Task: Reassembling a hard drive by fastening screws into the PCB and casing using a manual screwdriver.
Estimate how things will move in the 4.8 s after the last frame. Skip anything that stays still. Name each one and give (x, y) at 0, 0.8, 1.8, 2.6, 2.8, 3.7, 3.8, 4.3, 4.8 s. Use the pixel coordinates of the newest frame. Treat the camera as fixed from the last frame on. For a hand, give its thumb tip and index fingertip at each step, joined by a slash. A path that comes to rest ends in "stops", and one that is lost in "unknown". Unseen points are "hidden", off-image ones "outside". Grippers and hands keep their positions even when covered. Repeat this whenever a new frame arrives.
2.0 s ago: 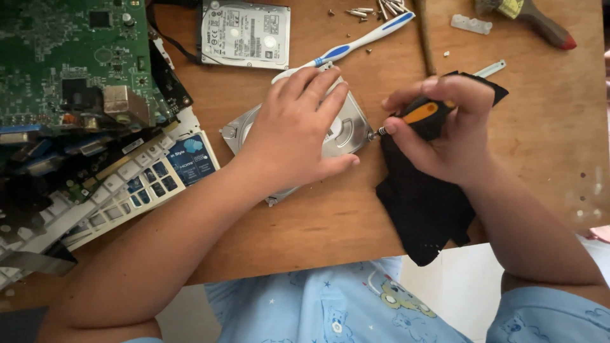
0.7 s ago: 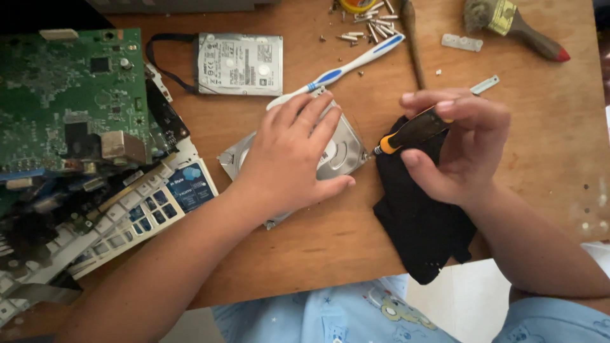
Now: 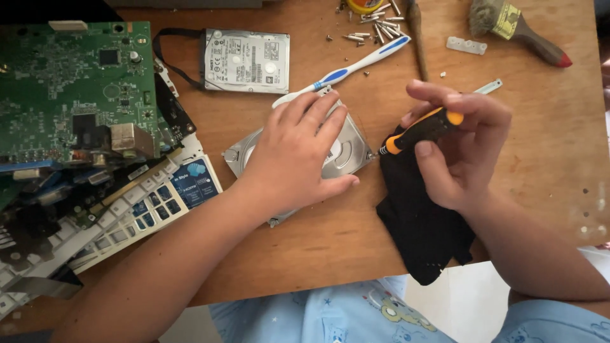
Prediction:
orange and black screwdriver: (419, 132) (415, 127) (413, 132) (412, 140) (423, 134) (445, 73) stops
small silver screw: (370, 156) (372, 156) (370, 157) (376, 158) (390, 160) hidden hidden hidden hidden
left hand: (355, 181)/(342, 110) (355, 181)/(344, 111) (356, 181)/(343, 112) (354, 182)/(344, 111) (355, 181)/(348, 108) (363, 157)/(368, 168) (370, 158)/(374, 166) (386, 151)/(374, 148) (374, 151)/(371, 158)
right hand: (425, 142)/(455, 114) (398, 142)/(452, 90) (399, 158)/(437, 100) (390, 166)/(431, 97) (402, 146)/(438, 76) (448, 64)/(457, 37) (449, 66)/(456, 39) (448, 67)/(457, 43) (455, 62)/(460, 42)

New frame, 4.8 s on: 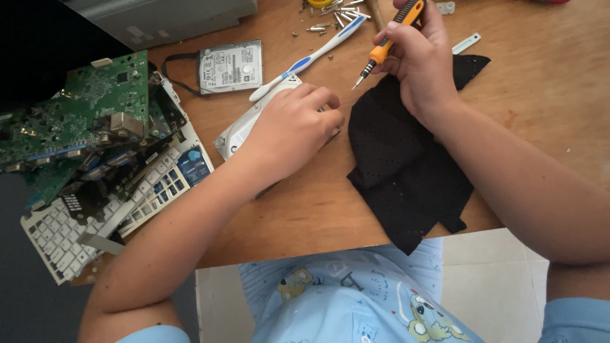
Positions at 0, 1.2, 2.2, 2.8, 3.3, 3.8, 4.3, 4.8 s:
left hand: (329, 123)/(328, 130) (323, 120)/(329, 128) (330, 118)/(334, 128) (334, 120)/(321, 114) (336, 124)/(330, 120) (346, 48)/(348, 45) (321, 62)/(322, 45) (285, 193)/(263, 113)

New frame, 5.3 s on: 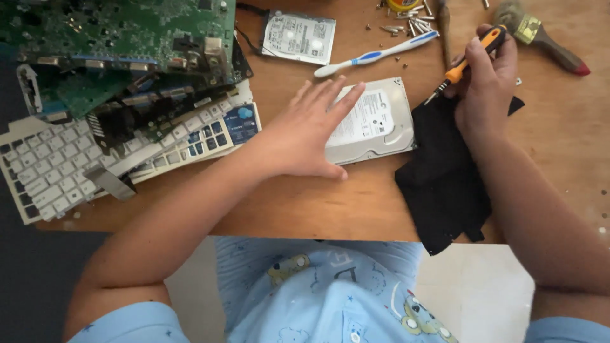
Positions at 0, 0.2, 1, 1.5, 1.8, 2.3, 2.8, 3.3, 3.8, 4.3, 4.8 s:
orange and black screwdriver: (465, 65) (479, 36) (376, 48) (375, 51) (373, 51) (361, 41) (352, 45) (350, 48) (351, 48) (360, 41) (361, 37)
small silver screw: hidden hidden (349, 83) (349, 85) (347, 85) (344, 85) (339, 86) (338, 85) (337, 87) (341, 87) (344, 90)
left hand: (345, 183)/(364, 85) (346, 176)/(336, 64) (343, 151)/(329, 83) (343, 150)/(329, 82) (343, 149)/(329, 83) stops
right hand: (474, 39)/(481, 31) (483, 18)/(500, 14) (364, 55)/(390, 12) (361, 58)/(386, 17) (360, 59)/(384, 17) (347, 53)/(370, 5) (334, 60)/(349, 15) (351, 33)/(345, 26) (355, 34)/(355, 13) (371, 34)/(364, 9) (349, 47)/outside

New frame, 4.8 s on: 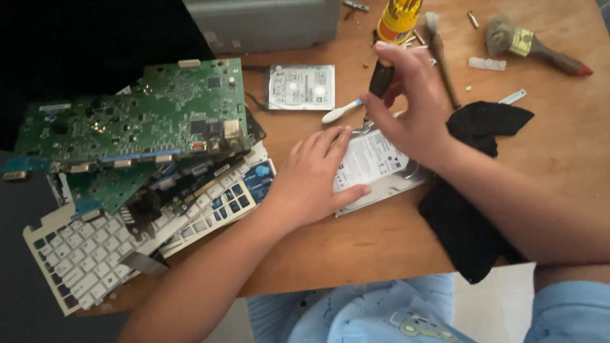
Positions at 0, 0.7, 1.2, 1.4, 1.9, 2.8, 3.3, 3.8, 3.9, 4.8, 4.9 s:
orange and black screwdriver: (378, 86) (384, 89) (388, 90) (390, 87) (407, 79) (471, 87) stops
small silver screw: (363, 131) (362, 129) (362, 128) (362, 127) (406, 100) stops
left hand: (368, 189)/(348, 130) (368, 187)/(349, 128) (369, 188)/(349, 129) (369, 189)/(350, 128) (370, 190)/(350, 128) (367, 123)/(369, 123) (373, 112)/(358, 119) (371, 120)/(359, 124) (377, 116)/(360, 118) (375, 121)/(373, 121) (372, 121)/(368, 121)
right hand: (366, 94)/(379, 52) (373, 104)/(395, 55) (366, 102)/(399, 56) (379, 98)/(404, 46) (391, 83)/(415, 27) (469, 65)/(440, 47) (465, 67)/(438, 48) stops

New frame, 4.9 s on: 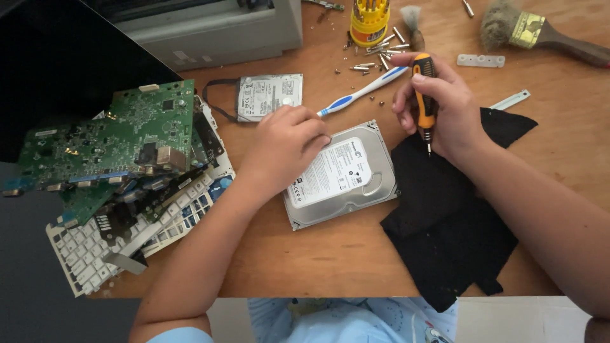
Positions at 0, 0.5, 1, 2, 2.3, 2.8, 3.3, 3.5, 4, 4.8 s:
orange and black screwdriver: (425, 101) (424, 103) (426, 101) (437, 94) (434, 94) (430, 99) (354, 204) (348, 206) (346, 209) (338, 191)
left hand: (326, 137)/(324, 137) (325, 131)/(320, 129) (326, 128)/(323, 131) (372, 83)/(382, 87) (343, 192)/(338, 124) (317, 238)/(318, 144) (331, 225)/(319, 144) (331, 224)/(319, 144) (330, 224)/(316, 144) (333, 209)/(336, 174)
right hand: (415, 82)/(392, 61) (413, 82)/(393, 61) (416, 77)/(395, 58) (435, 62)/(421, 48) (445, 54)/(416, 52) (433, 71)/(432, 51) (353, 225)/(355, 171) (352, 226)/(346, 175) (349, 228)/(343, 170) (333, 211)/(325, 155)

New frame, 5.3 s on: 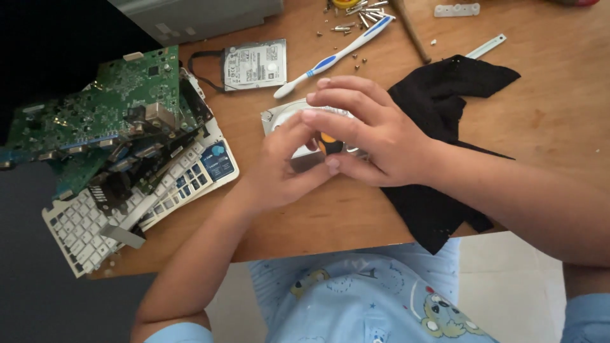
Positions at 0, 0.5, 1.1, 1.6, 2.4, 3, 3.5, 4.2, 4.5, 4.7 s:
orange and black screwdriver: (330, 143) (333, 153) (329, 152) (322, 155) (318, 162) (328, 157) (325, 158) (318, 155) (317, 158) (326, 160)
left hand: (337, 159)/(339, 124) (340, 169)/(326, 152) (329, 158)/(334, 139) (329, 194)/(326, 119) (320, 172)/(331, 144) (303, 141)/(317, 135) stops
right hand: (331, 161)/(306, 117) (330, 174)/(304, 123) (325, 170)/(299, 119) (321, 164)/(306, 140) (323, 162)/(298, 158) (326, 166)/(320, 145) (328, 161)/(315, 150) (324, 185)/(314, 139) (327, 158)/(304, 149) (320, 166)/(309, 144)

